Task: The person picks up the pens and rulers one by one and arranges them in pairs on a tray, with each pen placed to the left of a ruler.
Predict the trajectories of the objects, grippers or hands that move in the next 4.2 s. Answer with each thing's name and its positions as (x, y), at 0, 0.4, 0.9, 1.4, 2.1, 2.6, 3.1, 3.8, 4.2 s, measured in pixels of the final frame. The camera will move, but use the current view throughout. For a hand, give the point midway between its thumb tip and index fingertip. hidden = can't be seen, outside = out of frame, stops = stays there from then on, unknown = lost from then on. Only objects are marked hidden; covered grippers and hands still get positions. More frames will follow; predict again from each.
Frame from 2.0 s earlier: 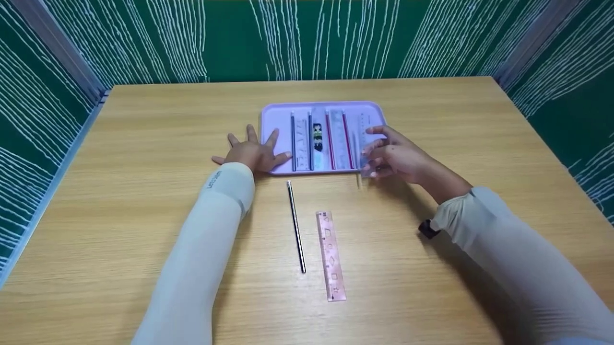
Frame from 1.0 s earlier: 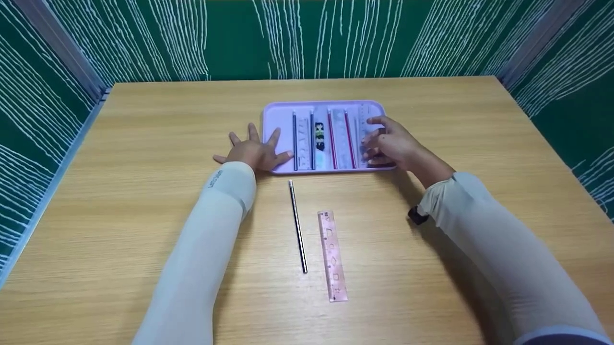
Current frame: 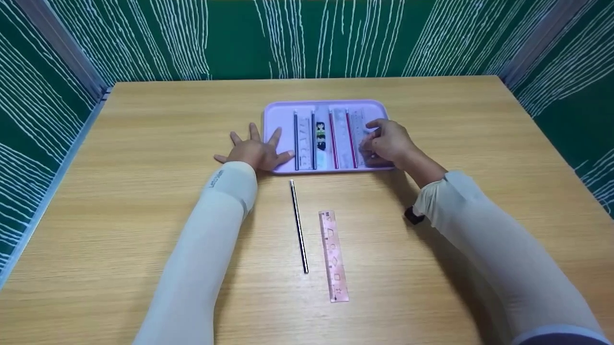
right hand: (376, 135) (377, 136) (373, 133) (357, 143) (331, 172) (314, 184) (307, 197) (314, 201) (315, 203)

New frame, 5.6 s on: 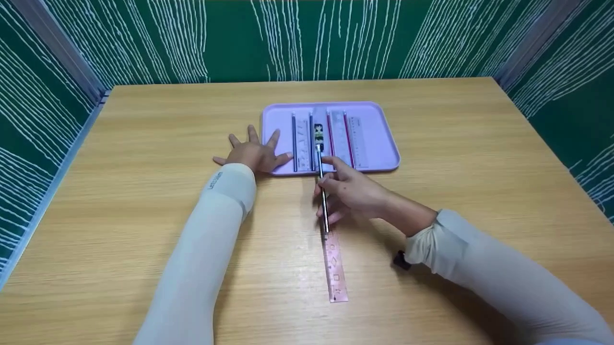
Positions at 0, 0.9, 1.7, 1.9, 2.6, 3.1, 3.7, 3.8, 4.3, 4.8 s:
black and silver striped pencil: (322, 189) (341, 174) (361, 156) (363, 153) (373, 135) (374, 131) (370, 135) (369, 135) (366, 138) (366, 139)
right hand: (332, 167) (350, 170) (371, 150) (373, 148) (384, 130) (384, 127) (381, 132) (380, 132) (379, 136) (377, 139)

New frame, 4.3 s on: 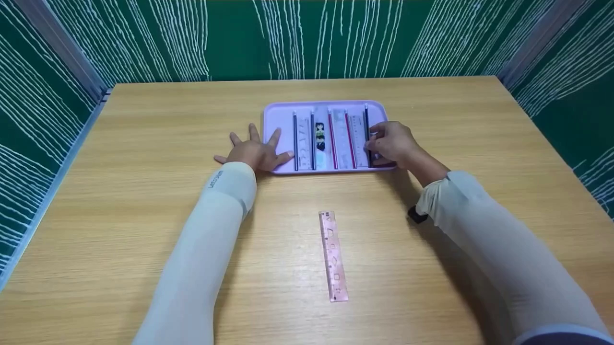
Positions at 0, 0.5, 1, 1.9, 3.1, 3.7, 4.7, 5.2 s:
pink patterned ruler: (334, 256) (334, 256) (334, 256) (334, 256) (334, 256) (334, 256) (335, 235) (339, 221)
right hand: (380, 135) (379, 138) (381, 139) (365, 151) (340, 208) (339, 227) (344, 207) (348, 192)

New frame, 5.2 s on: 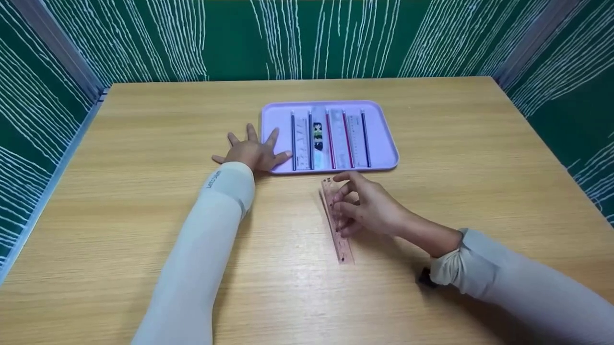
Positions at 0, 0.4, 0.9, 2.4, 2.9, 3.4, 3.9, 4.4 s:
pink patterned ruler: (337, 220) (346, 205) (346, 197) (380, 134) (378, 134) (373, 139) stops
right hand: (346, 191) (357, 179) (361, 185) (396, 127) (392, 129) (391, 133) (392, 135) (406, 129)

